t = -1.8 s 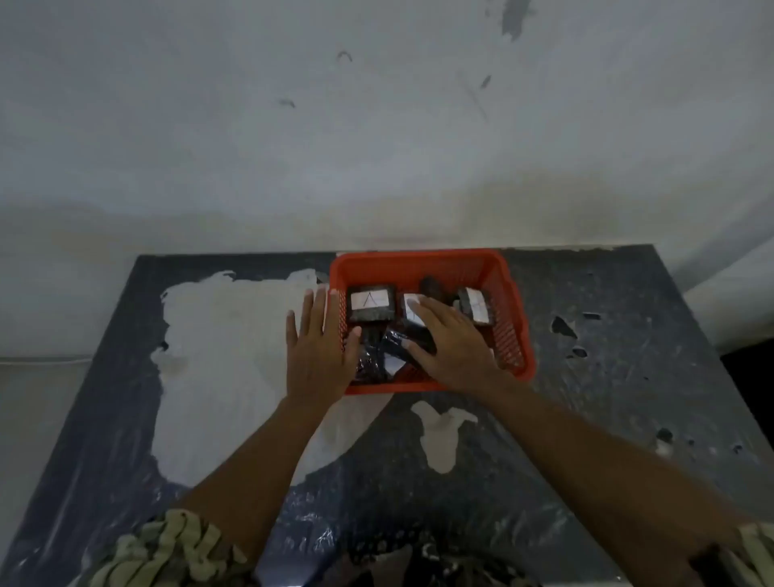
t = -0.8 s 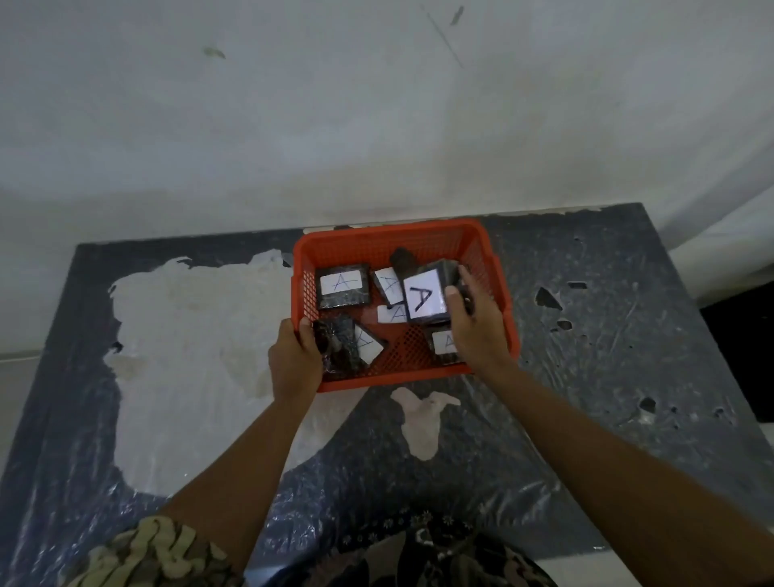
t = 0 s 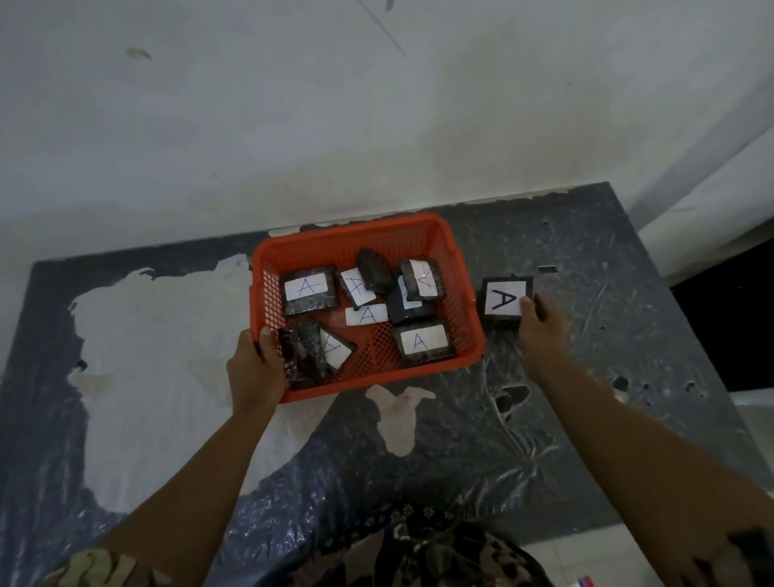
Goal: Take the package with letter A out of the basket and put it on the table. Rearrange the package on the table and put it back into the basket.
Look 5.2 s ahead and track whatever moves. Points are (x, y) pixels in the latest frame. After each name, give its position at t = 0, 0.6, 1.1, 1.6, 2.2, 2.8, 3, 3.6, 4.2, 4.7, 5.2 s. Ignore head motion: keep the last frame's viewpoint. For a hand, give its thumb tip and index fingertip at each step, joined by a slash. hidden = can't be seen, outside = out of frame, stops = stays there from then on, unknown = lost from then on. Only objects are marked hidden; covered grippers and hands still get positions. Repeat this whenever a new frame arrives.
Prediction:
small narrow dark package with A label: (376, 270) (376, 270) (373, 275) (466, 207) (466, 251) (471, 259) stops
glossy black package with A label: (305, 352) (305, 352) (305, 352) (305, 352) (305, 352) (305, 352) (305, 352) (306, 333) (346, 338) (343, 344) (342, 362)
right hand: (526, 300)/(518, 298) (424, 271)/(423, 259) (371, 299)/(370, 270) (480, 228)/(478, 211) (479, 261)/(471, 246) (407, 272)/(403, 260) (321, 328)/(323, 324) (320, 316)/(327, 306) (356, 356)/(352, 329) (354, 371)/(348, 329) (362, 382)/(345, 338)

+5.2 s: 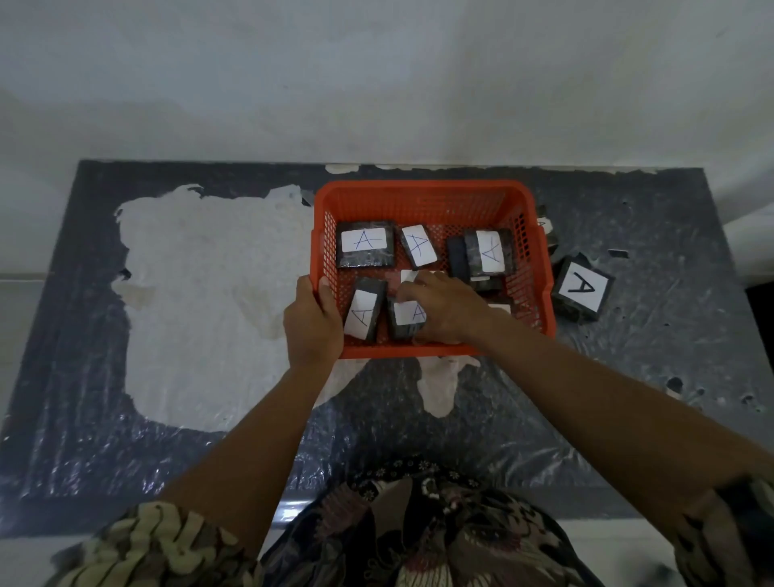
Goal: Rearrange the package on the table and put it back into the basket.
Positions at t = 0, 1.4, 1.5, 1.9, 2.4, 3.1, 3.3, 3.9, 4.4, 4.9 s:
oblong black package with A label: (363, 310) (358, 286) (359, 281) (365, 319) stops
small black package with A label: (418, 244) (418, 244) (418, 244) (418, 244) (418, 244) (416, 239) (414, 242) (368, 289) stops
right hand: (412, 338)/(399, 291) (364, 282)/(358, 269) (365, 277)/(360, 263) (369, 312)/(365, 304) (380, 323)/(353, 294) (411, 247)/(421, 233) (405, 259)/(415, 235) (373, 302)/(363, 284) (378, 297)/(364, 284) (464, 309)/(463, 291)

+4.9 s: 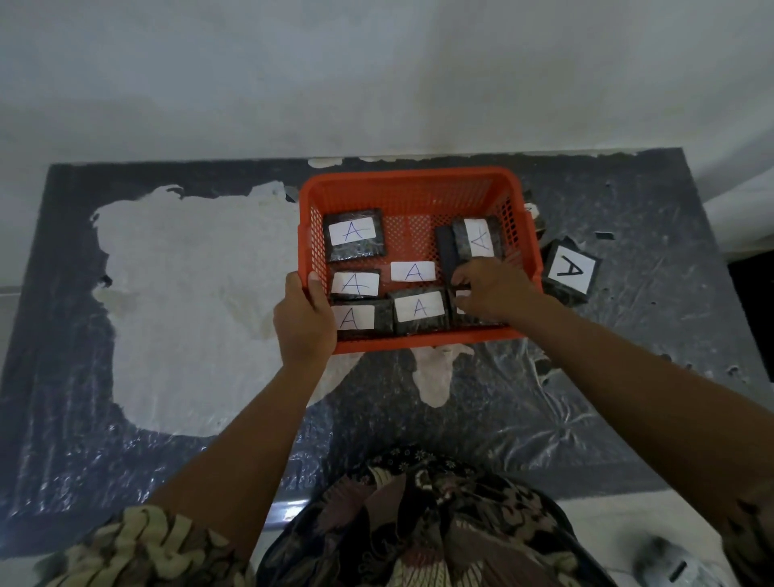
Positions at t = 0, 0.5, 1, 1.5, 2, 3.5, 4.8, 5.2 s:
flat black package with A label: (478, 306) (482, 305) (403, 265) (412, 270) stops
compact black package with A label: (478, 238) (478, 238) (478, 238) (478, 238) (470, 238) (406, 234) stops
dark navy package with A label: (451, 253) (451, 253) (451, 253) (451, 253) (451, 253) (451, 253) (451, 228) (450, 224)
right hand: (456, 298)/(453, 280) (470, 300)/(459, 279) (394, 259)/(388, 245) (409, 290)/(410, 253) (456, 258)/(457, 213) (411, 242)/(410, 215) (445, 252)/(464, 204) (456, 259)/(454, 197)

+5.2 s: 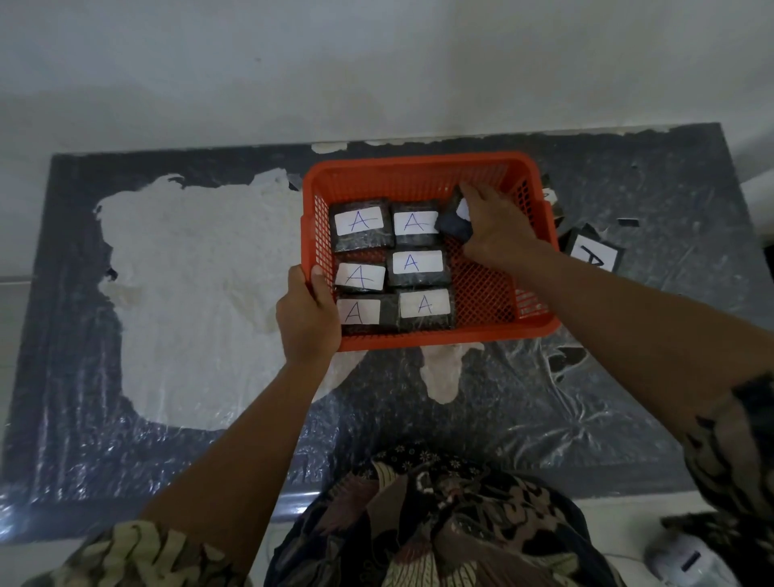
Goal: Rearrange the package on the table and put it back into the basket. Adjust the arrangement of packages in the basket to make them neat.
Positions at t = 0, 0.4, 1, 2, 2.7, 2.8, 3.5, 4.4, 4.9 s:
square black package with bold A label: (594, 255) (594, 255) (594, 255) (587, 257) (507, 285) (503, 299) (496, 298) stops
small narrow dark package with A label: (551, 198) (551, 198) (551, 198) (551, 198) (551, 198) (551, 198) (551, 198) (551, 201) (578, 159)
left hand: (321, 269)/(314, 274) (322, 269)/(315, 272) (327, 269)/(310, 258) (477, 342)/(440, 335) stops
right hand: (466, 250)/(465, 184) (477, 252)/(464, 196) (464, 238)/(465, 207) (567, 257)/(601, 244) (502, 282)/(487, 240) (498, 293)/(480, 254) (495, 285)/(474, 260) (555, 200)/(556, 206) (570, 175)/(579, 155)

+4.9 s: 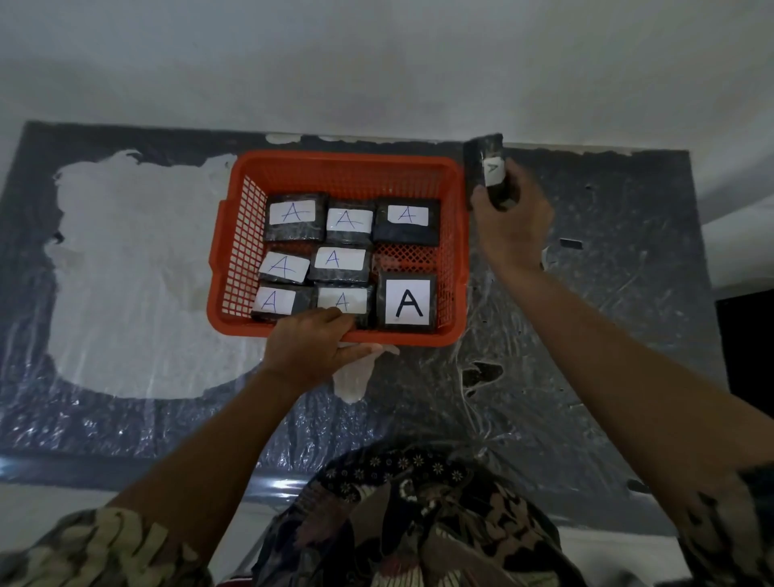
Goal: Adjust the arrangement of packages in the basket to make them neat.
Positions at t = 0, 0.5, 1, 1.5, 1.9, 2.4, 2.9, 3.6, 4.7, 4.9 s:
small narrow dark package with A label: (490, 169) (399, 255) (386, 260) (393, 251) stops
oblong black package with A label: (282, 301) (282, 301) (282, 301) (282, 301) (282, 301) (282, 301) (282, 301) (275, 298) (265, 299) (265, 299)
left hand: (376, 344)/(345, 329) (373, 344)/(344, 329) (369, 336)/(348, 324) (231, 223)/(201, 200) (235, 223)/(231, 220) (233, 223)/(229, 217) stops
right hand: (484, 185)/(495, 166) (425, 260)/(404, 248) (393, 248)/(395, 243) (288, 263)/(292, 243) (286, 270)/(287, 244) (334, 270)/(343, 244) (334, 273)/(342, 241) (304, 313)/(295, 280) (336, 298)/(346, 284) (334, 315)/(351, 292)

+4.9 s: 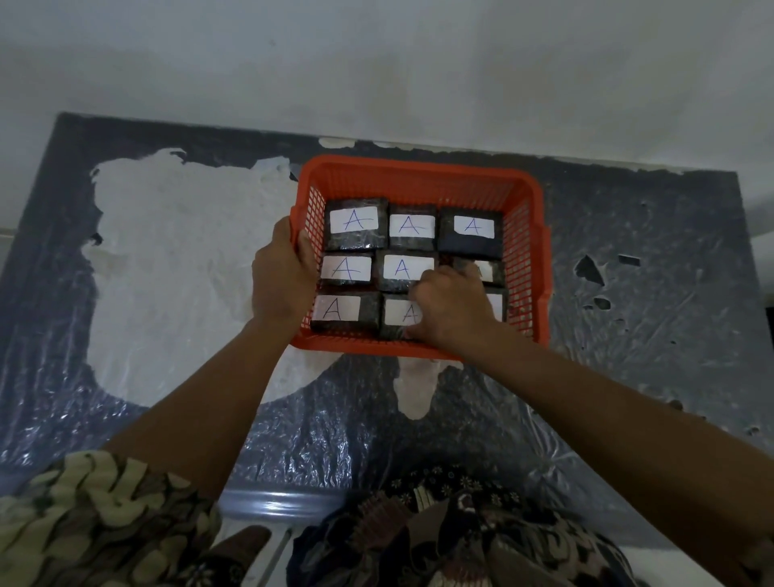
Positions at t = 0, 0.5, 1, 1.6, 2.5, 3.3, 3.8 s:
glossy black package with A label: (404, 316) (410, 316) (406, 319) (479, 242) (485, 238) (364, 246) (348, 273)
small black package with A label: (346, 269) (359, 270) (354, 267) (368, 264) (412, 314) (409, 324) (409, 324)
left hand: (309, 231)/(297, 220) (375, 283)/(370, 261) (358, 276)/(357, 253) (380, 289)/(372, 244) (421, 340)/(418, 286) (314, 234)/(289, 204) (305, 231)/(301, 213)
right hand: (403, 329)/(417, 305) (426, 307)/(440, 294) (411, 318)/(419, 289) (491, 241)/(500, 233) (500, 235)/(504, 226) (381, 236)/(385, 222) (362, 264)/(361, 244)

